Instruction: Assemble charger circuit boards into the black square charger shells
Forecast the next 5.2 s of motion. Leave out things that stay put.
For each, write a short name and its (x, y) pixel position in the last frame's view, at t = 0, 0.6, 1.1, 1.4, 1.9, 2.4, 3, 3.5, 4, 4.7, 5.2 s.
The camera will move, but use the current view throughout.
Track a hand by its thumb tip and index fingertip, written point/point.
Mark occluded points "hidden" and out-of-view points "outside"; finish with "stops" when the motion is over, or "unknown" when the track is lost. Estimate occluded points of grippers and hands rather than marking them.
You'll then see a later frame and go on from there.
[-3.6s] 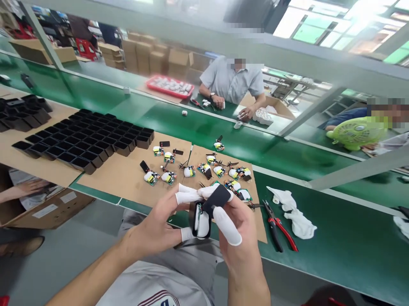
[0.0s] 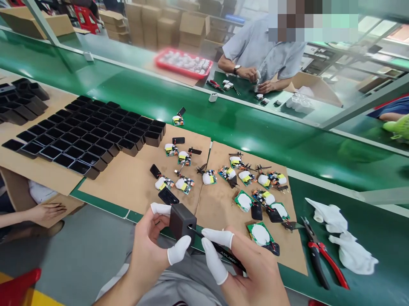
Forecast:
black square charger shell: (183, 224) (178, 222) (179, 229) (181, 228) (177, 222) (182, 224) (193, 231) (205, 209) (201, 217) (202, 212) (207, 222)
circuit board with black plug cap: (169, 198) (166, 200) (168, 205) (165, 202) (161, 198) (166, 202) (190, 207) (200, 200) (206, 201) (205, 201) (214, 220)
black tweezers: (220, 250) (224, 251) (220, 255) (212, 251) (200, 242) (203, 248) (222, 222) (234, 205) stops
left hand: (188, 237)/(174, 216) (183, 232)/(171, 217) (184, 239)/(173, 223) (184, 239)/(173, 224) (179, 225)/(170, 215) (185, 228)/(173, 222) (196, 230)/(184, 219) (201, 220)/(203, 210) (196, 219)/(199, 199) (195, 215)/(194, 209) (216, 235)/(209, 214)
right hand: (207, 243)/(199, 235) (212, 243)/(205, 242) (211, 243)/(201, 250) (208, 242)/(204, 254) (196, 239)/(199, 252) (199, 241)/(202, 258) (228, 213)/(223, 204) (201, 230)/(210, 211) (207, 215)/(206, 200) (209, 216)/(210, 203) (225, 215)/(230, 194)

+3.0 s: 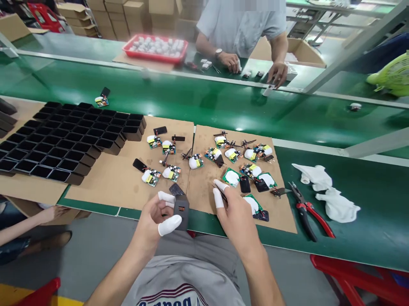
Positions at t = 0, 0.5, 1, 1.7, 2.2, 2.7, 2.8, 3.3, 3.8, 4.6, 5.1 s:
black square charger shell: (181, 212) (192, 190) (191, 199) (192, 194) (198, 203) (202, 200) (202, 200) (203, 200) (204, 200) (210, 196) (211, 196)
circuit board with black plug cap: (176, 191) (187, 183) (194, 183) (194, 184) (204, 199) (207, 192) (205, 192) (206, 193) (208, 192) (211, 190) (213, 190)
black tweezers: (213, 199) (224, 182) stops
left hand: (182, 211)/(174, 204) (188, 202)/(190, 191) (188, 203)/(187, 183) (187, 199)/(185, 193) (207, 213)/(199, 195) (207, 206)/(204, 192) (202, 205)/(204, 194) (204, 204)/(201, 199) (202, 208)/(206, 196) (205, 201)/(204, 197) (205, 203)/(207, 197)
right hand: (216, 190)/(212, 184) (192, 211)/(197, 192) (196, 196)/(193, 182) (199, 197)/(198, 185) (212, 192)/(214, 171) (214, 201)/(209, 193) (212, 205)/(206, 198) (210, 204)/(206, 196) (215, 206)/(208, 204) (215, 202)/(209, 198) (216, 202)/(211, 194)

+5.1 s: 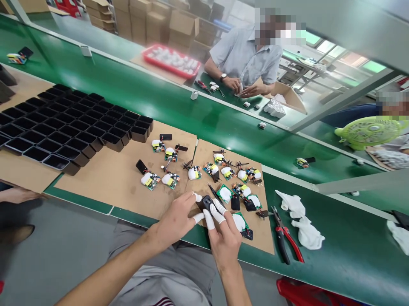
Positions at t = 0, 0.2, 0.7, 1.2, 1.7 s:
left hand: (196, 213)/(200, 208) (196, 212)/(200, 209) (172, 204)/(177, 197) (176, 204)/(177, 197) (178, 205)/(177, 196)
right hand: (208, 214)/(205, 206) (209, 213)/(204, 212) (209, 214)/(204, 211) (204, 209)/(204, 205) (202, 215)/(196, 213)

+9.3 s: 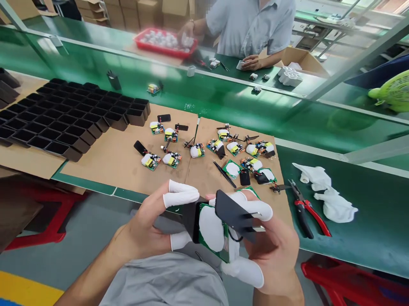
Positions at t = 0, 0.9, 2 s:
black square charger shell: (191, 221) (190, 224) (190, 230)
circuit board with black plug cap: (213, 229) (207, 231) (208, 241)
left hand: (190, 229)/(200, 200) (192, 232)/(199, 203) (193, 239)/(200, 213)
right hand: (216, 275)/(228, 207) (201, 262)/(217, 211) (203, 283)/(220, 219)

